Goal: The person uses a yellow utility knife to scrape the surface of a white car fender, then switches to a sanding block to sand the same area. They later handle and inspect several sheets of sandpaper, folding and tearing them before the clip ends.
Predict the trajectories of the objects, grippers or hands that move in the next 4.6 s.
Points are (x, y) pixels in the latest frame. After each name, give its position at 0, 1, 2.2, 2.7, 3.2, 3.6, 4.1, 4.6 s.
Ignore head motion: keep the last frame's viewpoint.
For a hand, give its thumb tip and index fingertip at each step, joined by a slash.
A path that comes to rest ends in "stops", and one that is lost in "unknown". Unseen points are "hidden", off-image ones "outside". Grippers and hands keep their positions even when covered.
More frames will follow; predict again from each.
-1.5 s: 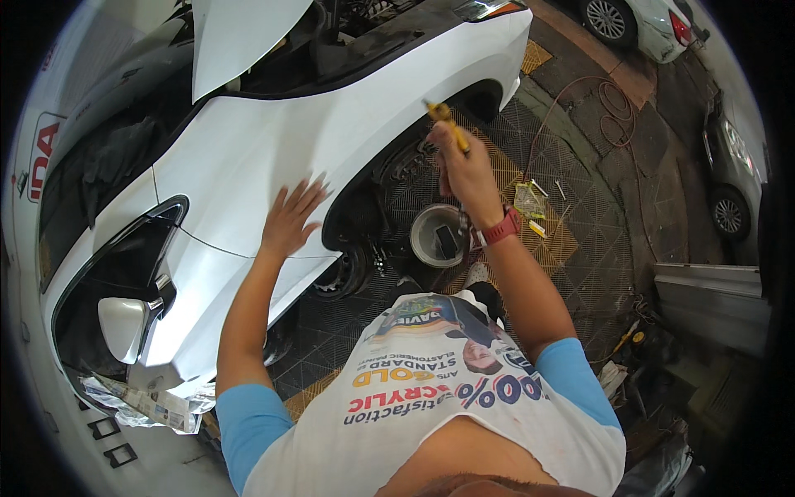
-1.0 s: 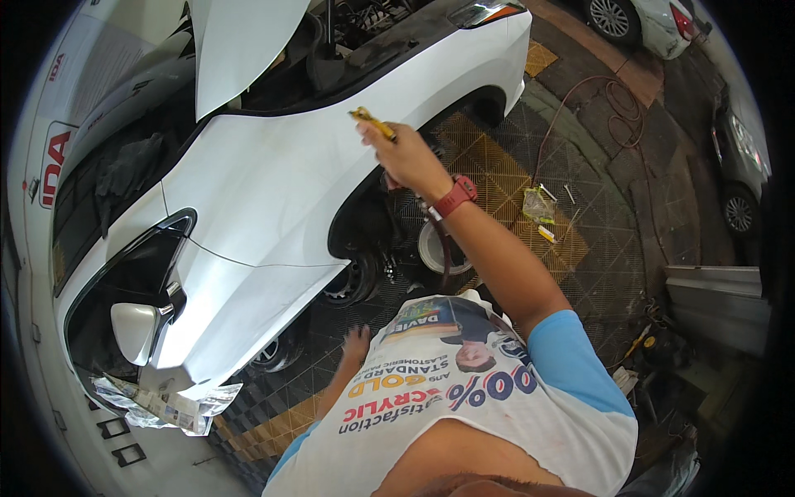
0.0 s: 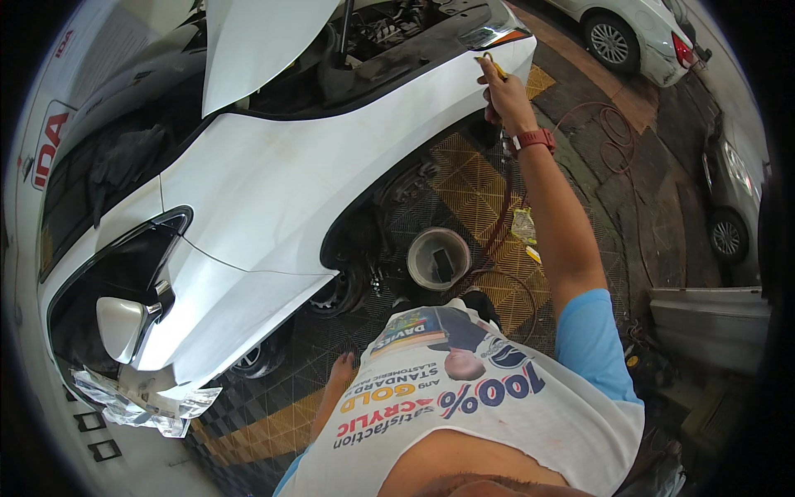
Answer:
yellow air blow gun: (494, 68) (534, 127) (527, 130) (452, 152) (368, 211) (339, 214) (337, 230) (328, 240)
red air hose: (503, 211) (534, 239) (567, 218) (526, 248) (446, 288) (402, 315) (411, 316) (407, 319)
left hand: (350, 352)/(348, 353) (428, 194)/(431, 158) (440, 174)/(452, 137) (423, 217)/(411, 184) (361, 250)/(343, 225) (353, 190)/(311, 180) (280, 241)/(252, 252) (266, 239)/(241, 255)
right hand: (482, 58)/(479, 84) (532, 124)/(517, 144) (529, 131)/(519, 146) (454, 152)/(452, 173) (364, 218)/(375, 231) (336, 220)/(345, 235) (336, 240)/(351, 249) (329, 251)/(342, 258)

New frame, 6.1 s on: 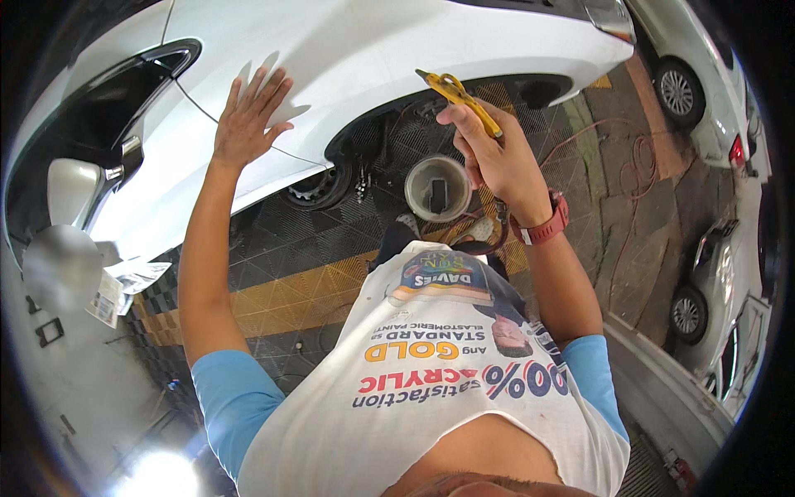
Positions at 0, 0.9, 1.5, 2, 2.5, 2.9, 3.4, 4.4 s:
yellow air blow gun: (460, 98) (389, 111) (610, 262) hidden hidden hidden (570, 318) hidden
red air hose: (494, 245) (528, 260) (546, 261) (637, 319) (635, 265) (618, 243) (605, 231) hidden
left hand: (293, 127)/(293, 79) (301, 100)/(323, 52) (463, 122)/(459, 82) (441, 288)/(423, 277) (419, 299)/(398, 285) (407, 328)/(385, 316) (398, 329)/(377, 314) (313, 378)/(316, 371)
right hand: (451, 107)/(449, 136) (418, 130)/(424, 134) (625, 290)/(617, 267) (642, 429)/(646, 423) (618, 346)/(620, 334) (615, 315)/(608, 307) (623, 322)/(613, 316) (333, 270)/(339, 266)

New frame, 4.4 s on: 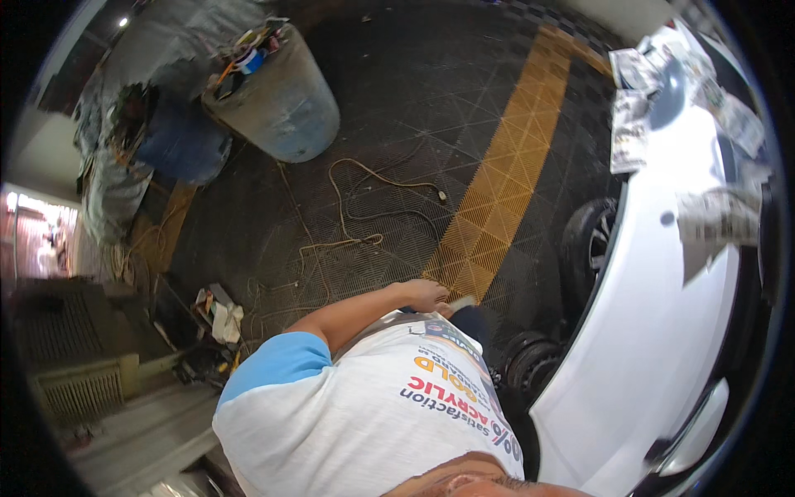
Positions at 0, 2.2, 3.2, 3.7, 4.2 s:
folded newspaper: hidden outside (220, 1) outside (219, 23)
masking tape roll: hidden outside hidden hidden (226, 28)
masking tape roll: hidden outside hidden hidden (233, 31)
left hand: (448, 311)/(444, 295) outside (248, 17)/(246, 28) (272, 19)/(263, 24) (274, 28)/(266, 34)
right hand: (493, 382)/(490, 381) (363, 8)/(362, 9) (264, 32)/(247, 37) outside (253, 47)/(238, 52)

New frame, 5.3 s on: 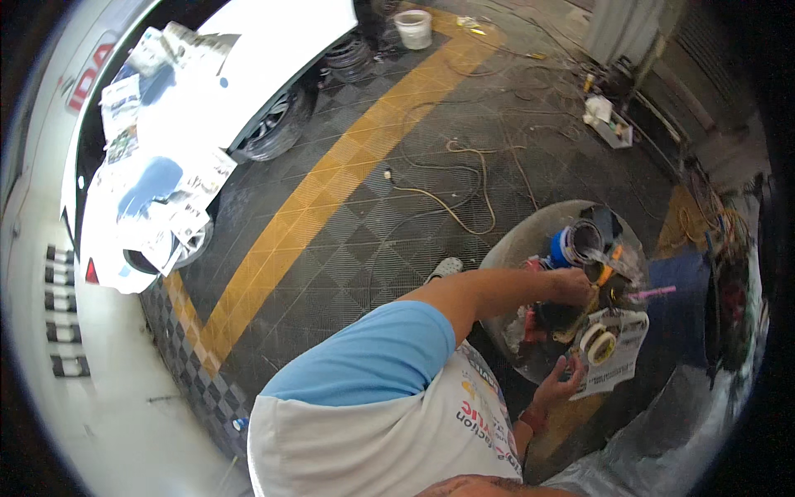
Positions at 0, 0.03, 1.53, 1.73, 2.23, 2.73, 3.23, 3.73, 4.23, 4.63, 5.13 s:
small dark piece of sandpaper: hidden hidden (359, 151) (356, 110) (364, 31) (365, 3) outside outside outside (449, 29) hidden
left hand: (577, 298)/(581, 293) (579, 302)/(584, 297) (350, 154)/(357, 149) (346, 113)/(353, 112) (351, 33)/(352, 33) (351, 5)/outside outside outside (360, 11)/(365, 21) (342, 11)/(348, 24) outside
right hand: (563, 357)/(572, 356) (561, 357)/(570, 357) (353, 149)/(364, 151) (358, 108)/(363, 112) (371, 29)/(368, 34) outside/(365, 3) outside outside outside (442, 29)/(452, 32) (426, 11)/(434, 15)

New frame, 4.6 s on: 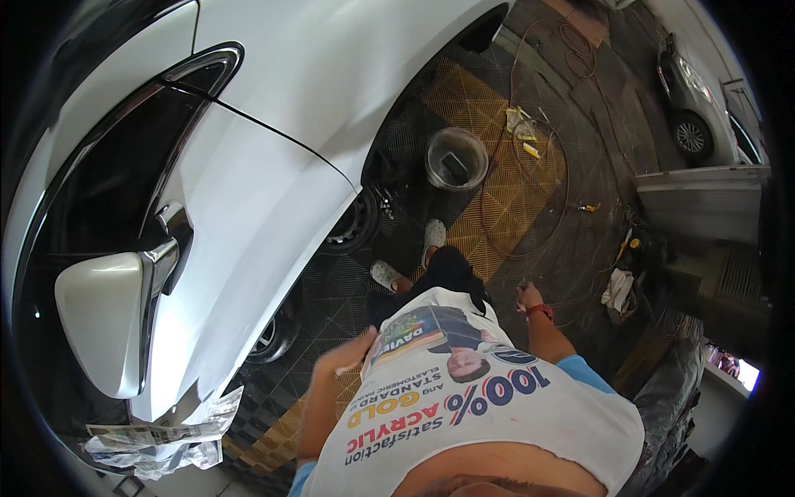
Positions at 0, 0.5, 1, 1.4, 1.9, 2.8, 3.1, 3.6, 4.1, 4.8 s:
small dark piece of sandpaper: (522, 287) hidden hidden hidden hidden (480, 123) (426, 50) (411, 39) (397, 28) (396, 29)
left hand: (369, 327)/(375, 328) (362, 126)/(364, 61) (421, 59)/(434, 10) (398, 76)/(405, 20) (359, 110)/(364, 43) unknown
right hand: (513, 288)/(522, 285) (500, 236)/(507, 236) (510, 258)/(516, 261) (504, 233)/(510, 235) (504, 224)/(508, 229) (471, 119)/(473, 117) (413, 50)/(423, 40) (405, 19)/(407, 10) (395, 27)/(398, 18) (402, 34)/(406, 21)

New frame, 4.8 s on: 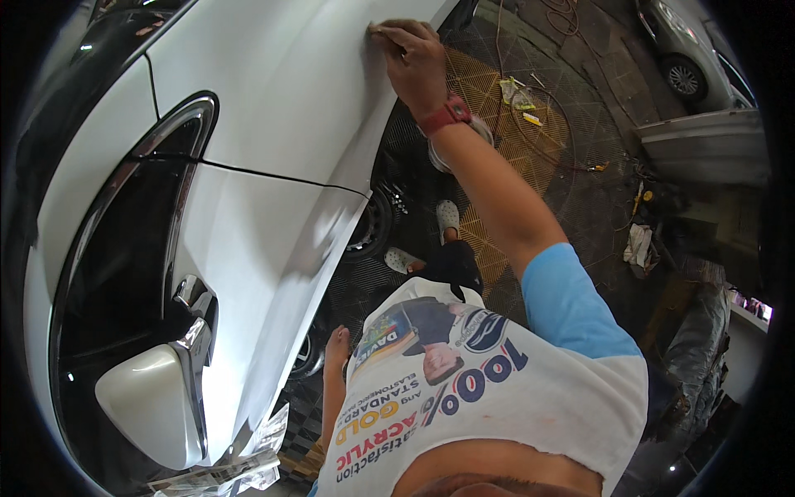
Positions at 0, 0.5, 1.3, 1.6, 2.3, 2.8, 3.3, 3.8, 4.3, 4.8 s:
small dark piece of sandpaper: (376, 30) (436, 58) (409, 18) (366, 40) (372, 19) (361, 16) (370, 4) (381, 14) (397, 15) (388, 8)
left hand: (348, 328)/(343, 325) (373, 101)/(368, 48) (426, 185)/(416, 142) (376, 297)/(363, 287) (353, 312)/(346, 310) (355, 316)/(347, 315) (353, 311)/(345, 310) (353, 308)/(345, 306) (352, 307)/(343, 306) (350, 302)/(340, 300)
right hand: (384, 34)/(386, 18) (436, 48)/(434, 35) (411, 27)/(405, 5) (382, 61)/(361, 25) (383, 61)/(360, 20) (367, 57)/(351, 19) (368, 44)/(354, 6) (372, 55)/(364, 17) (384, 61)/(374, 23) (372, 51)/(366, 13)

